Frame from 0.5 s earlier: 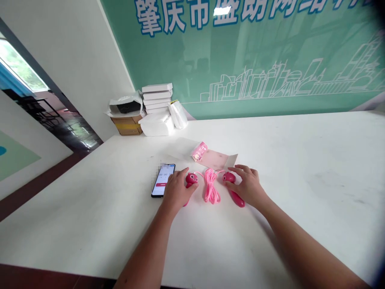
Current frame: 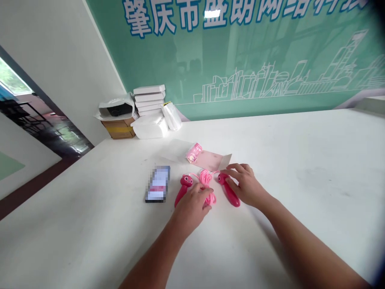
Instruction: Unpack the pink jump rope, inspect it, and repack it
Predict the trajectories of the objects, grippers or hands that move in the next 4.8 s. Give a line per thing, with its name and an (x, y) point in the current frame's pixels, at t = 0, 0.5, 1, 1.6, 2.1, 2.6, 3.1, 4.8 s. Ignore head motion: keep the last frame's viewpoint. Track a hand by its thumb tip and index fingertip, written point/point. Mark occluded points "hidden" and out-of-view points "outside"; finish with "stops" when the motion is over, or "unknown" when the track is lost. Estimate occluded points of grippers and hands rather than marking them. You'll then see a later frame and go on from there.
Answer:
pink jump rope: (207, 185) (201, 179) (205, 185) (205, 187) stops
left hand: (208, 206)/(215, 193) (195, 180)/(194, 171) (203, 198)/(207, 187) (207, 205)/(207, 197) (185, 187)/(180, 188) (185, 187)/(180, 193) (187, 188)/(182, 193) (182, 176)/(184, 178)
right hand: (229, 180)/(219, 174) (237, 190)/(219, 192) (229, 188)/(219, 183) (228, 194)/(217, 193) (229, 196)/(214, 199) (230, 193)/(214, 194) (228, 191)/(213, 193) unknown

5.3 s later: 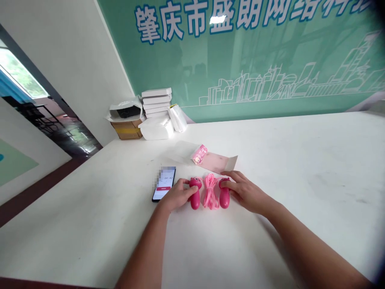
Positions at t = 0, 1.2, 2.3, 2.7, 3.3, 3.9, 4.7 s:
pink jump rope: (211, 192) (209, 193) (208, 194) (208, 194) (206, 196) (206, 194) (215, 156)
left hand: (197, 187)/(191, 186) (193, 187)/(191, 187) (200, 188)/(201, 186) (199, 188)/(203, 184) (195, 185)/(197, 186) (193, 186)/(195, 187) (192, 167)/(192, 159)
right hand: (229, 191)/(221, 189) (229, 185)/(215, 185) (224, 200)/(221, 198) (224, 203)/(220, 199) (219, 216)/(218, 206) (215, 210)/(220, 206) (214, 164)/(222, 164)

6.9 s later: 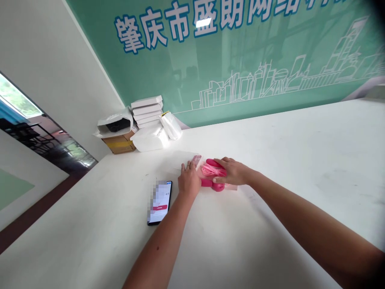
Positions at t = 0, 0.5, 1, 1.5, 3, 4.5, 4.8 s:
pink jump rope: (213, 173) (209, 173) (207, 171) (209, 172) (199, 173) (205, 192) (204, 192)
clear plastic package with pink card: (212, 175) (205, 170) (206, 169) (206, 171) (199, 172) (205, 187) (203, 189)
left hand: (192, 174)/(195, 159) (192, 174)/(195, 162) (197, 176)/(200, 163) (189, 177)/(189, 162) (192, 184)/(193, 167) (202, 215)/(203, 189) (216, 222)/(201, 189)
right hand: (213, 180)/(213, 160) (211, 189)/(209, 166) (207, 182)/(210, 170) (218, 175)/(223, 163) (206, 181)/(206, 178) (226, 192)/(219, 185) (223, 196)/(215, 177)

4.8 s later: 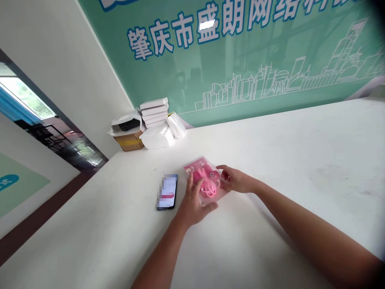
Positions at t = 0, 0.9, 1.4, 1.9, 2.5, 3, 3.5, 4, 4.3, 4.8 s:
pink jump rope: (206, 182) (207, 179) (206, 177) (204, 176) (202, 179) (202, 176) stops
left hand: (216, 206)/(204, 179) (216, 194)/(204, 173) (206, 188)/(203, 173) (204, 191)/(202, 174) (207, 211)/(198, 181) (201, 200)/(201, 192) (196, 188)/(197, 182) (201, 193)/(199, 183) (201, 197)/(198, 181) (201, 198)/(197, 181)
right hand: (223, 186)/(216, 170) (219, 180)/(215, 170) (221, 181)/(217, 173) (220, 186)/(220, 185) (222, 196)/(222, 197) (219, 193)/(215, 173) (214, 184)/(215, 178) (217, 183)/(218, 178) (216, 188)/(218, 178) (216, 189)/(219, 177)

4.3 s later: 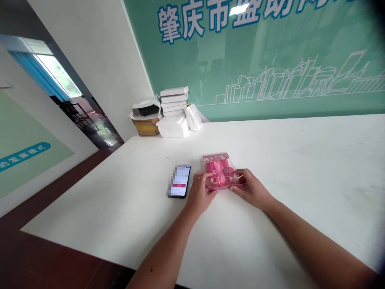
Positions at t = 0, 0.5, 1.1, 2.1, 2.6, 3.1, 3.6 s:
left hand: (213, 191)/(213, 175) (214, 193)/(212, 175) (214, 183)/(217, 172) (214, 191)/(209, 173) (218, 192)/(210, 172) (202, 180)/(203, 175) (210, 189)/(207, 177)
right hand: (232, 186)/(234, 176) (232, 187)/(235, 175) (234, 181)/(237, 172) (233, 192)/(237, 171) (234, 187)/(241, 166) (257, 174)/(247, 169) (248, 177)/(240, 175)

